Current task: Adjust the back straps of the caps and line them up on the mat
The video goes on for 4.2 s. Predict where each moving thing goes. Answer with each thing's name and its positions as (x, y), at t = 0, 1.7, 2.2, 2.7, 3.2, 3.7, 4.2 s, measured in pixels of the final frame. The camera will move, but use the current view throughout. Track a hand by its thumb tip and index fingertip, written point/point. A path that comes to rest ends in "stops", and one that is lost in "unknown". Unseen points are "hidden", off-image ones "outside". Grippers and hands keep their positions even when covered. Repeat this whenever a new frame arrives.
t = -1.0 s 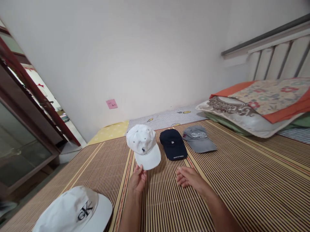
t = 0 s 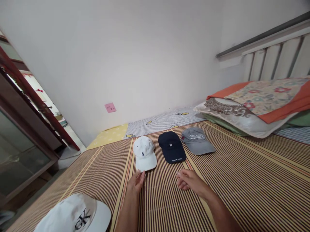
right hand: (175, 172)/(179, 179) (176, 176)/(181, 182) (179, 175)/(183, 182) (205, 196)/(203, 197) (277, 227)/(268, 203) stops

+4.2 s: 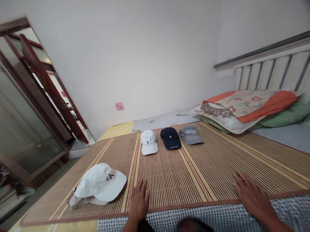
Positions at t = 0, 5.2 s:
left hand: (147, 191)/(146, 180) (123, 191)/(119, 189)

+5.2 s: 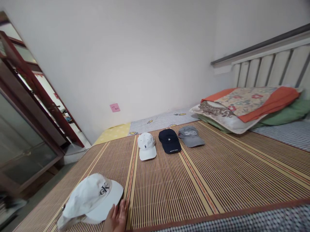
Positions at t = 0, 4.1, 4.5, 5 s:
white cap with CK logo: (93, 197) hidden hidden (176, 225)

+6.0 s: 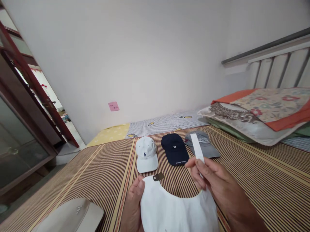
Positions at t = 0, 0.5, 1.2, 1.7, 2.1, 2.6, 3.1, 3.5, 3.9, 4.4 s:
white cap with CK logo: (178, 214) (184, 217) (176, 225) (176, 225) (177, 225) (177, 225) (178, 227) (178, 228) (177, 231) (182, 231)
left hand: (146, 178)/(145, 183) (154, 191)/(154, 196) (153, 190)/(151, 191) (152, 197)/(154, 204) (153, 193)/(155, 205) (151, 192)/(156, 207) (152, 192)/(156, 207) (157, 196)/(159, 210) (169, 202)/(166, 212) (170, 216)/(174, 215)
right hand: (193, 158)/(185, 167) (191, 157)/(189, 163) (181, 164)/(176, 165) (173, 187)/(175, 196) (171, 191)/(174, 201) (170, 191)/(173, 200) (170, 197)/(173, 208) (170, 200)/(173, 211) (167, 204)/(170, 202) (167, 199)/(173, 201)

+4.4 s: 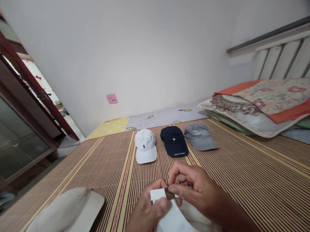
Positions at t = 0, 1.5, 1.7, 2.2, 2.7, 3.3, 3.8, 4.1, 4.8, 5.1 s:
left hand: (168, 205)/(172, 203) (171, 202)/(162, 191) (172, 201)/(164, 192) (159, 201)/(167, 191) (155, 191)/(154, 197) (155, 192)/(157, 197) (166, 194)/(163, 201) (170, 193)/(168, 203) (164, 194)/(159, 198) (153, 192)/(150, 196)
right hand: (166, 188)/(172, 190) (171, 196)/(179, 197) (169, 195)/(178, 198) (170, 191)/(178, 195) (175, 184)/(178, 195) (180, 177)/(175, 177) (169, 193)/(176, 196) (169, 204)/(178, 202) (171, 179)/(180, 192) (180, 182)/(181, 188)

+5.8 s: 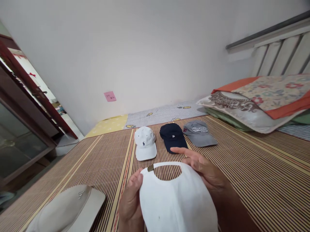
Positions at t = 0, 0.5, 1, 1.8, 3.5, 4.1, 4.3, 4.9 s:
white cap with CK logo: (177, 202) (165, 195) (171, 184) (174, 180) (172, 182) (174, 181) (171, 183) (175, 181)
left hand: (143, 175)/(146, 171) (138, 168)/(142, 164) (139, 170)/(147, 161) (144, 164)/(152, 155) stops
right hand: (188, 161)/(172, 150) (183, 163)/(174, 166) unknown

